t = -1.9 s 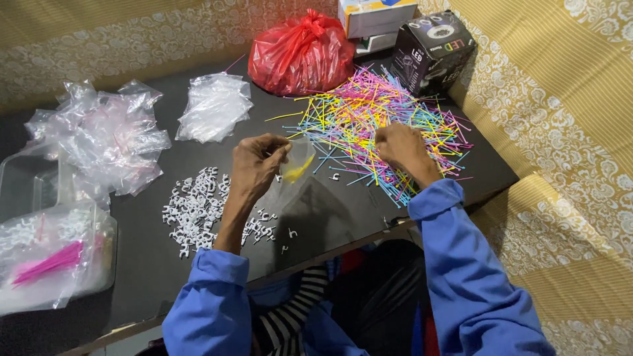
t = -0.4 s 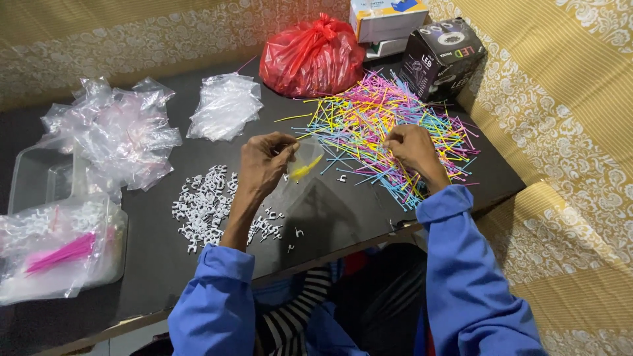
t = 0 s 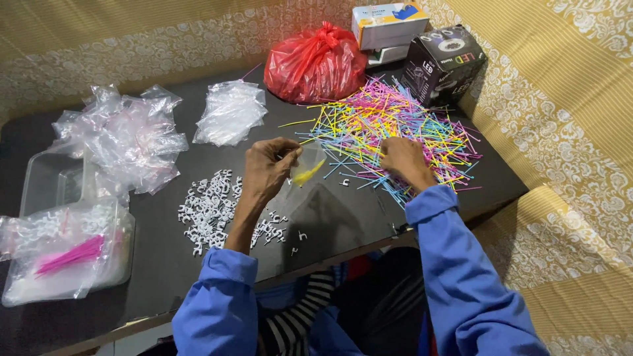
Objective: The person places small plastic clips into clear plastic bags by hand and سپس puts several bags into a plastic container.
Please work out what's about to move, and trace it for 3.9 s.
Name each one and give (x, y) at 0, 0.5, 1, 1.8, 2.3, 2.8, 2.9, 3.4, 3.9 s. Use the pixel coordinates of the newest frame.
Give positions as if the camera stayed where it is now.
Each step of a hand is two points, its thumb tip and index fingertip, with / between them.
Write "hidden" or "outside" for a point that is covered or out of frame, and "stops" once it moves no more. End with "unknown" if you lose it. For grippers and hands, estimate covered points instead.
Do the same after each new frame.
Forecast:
thin yellow plastic stick: hidden (388, 142) (385, 132) (384, 134) (384, 137) (386, 147) (386, 148) (371, 125) (307, 160)
right hand: (383, 163)/(385, 158) (396, 148)/(393, 141) (387, 140)/(388, 116) (384, 144)/(383, 119) (384, 149)/(386, 124) (386, 161)/(384, 122) (386, 161)/(389, 115) (360, 139)/(364, 129) (314, 151)/(308, 144)

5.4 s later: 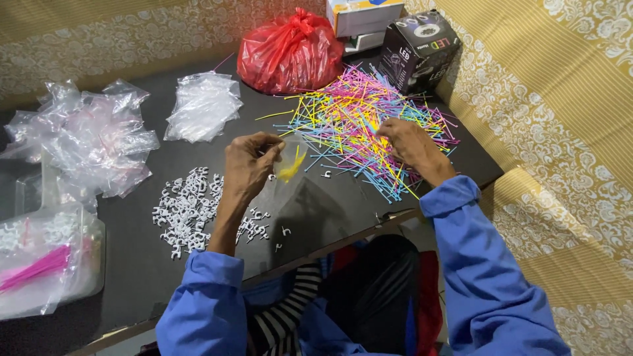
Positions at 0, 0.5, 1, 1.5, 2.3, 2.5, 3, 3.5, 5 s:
thin yellow plastic stick: hidden hidden (401, 116) (406, 135) (391, 148) (387, 144) (384, 150) (385, 141) (281, 153)
right hand: (385, 144)/(389, 139) (381, 161)/(376, 154) (393, 125)/(390, 119) (402, 145)/(399, 133) (391, 146)/(392, 142) (386, 140)/(389, 138) (388, 159)/(385, 160) (389, 146)/(386, 137) (363, 160)/(364, 154)

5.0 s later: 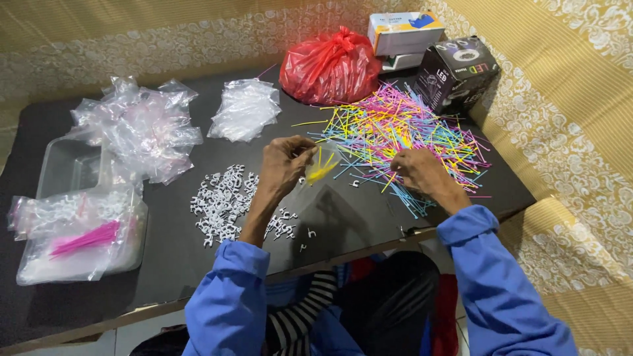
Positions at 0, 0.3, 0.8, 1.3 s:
right hand: (394, 173)/(396, 167) (391, 186)/(388, 173) (402, 162)/(397, 158) (394, 171)/(391, 167)

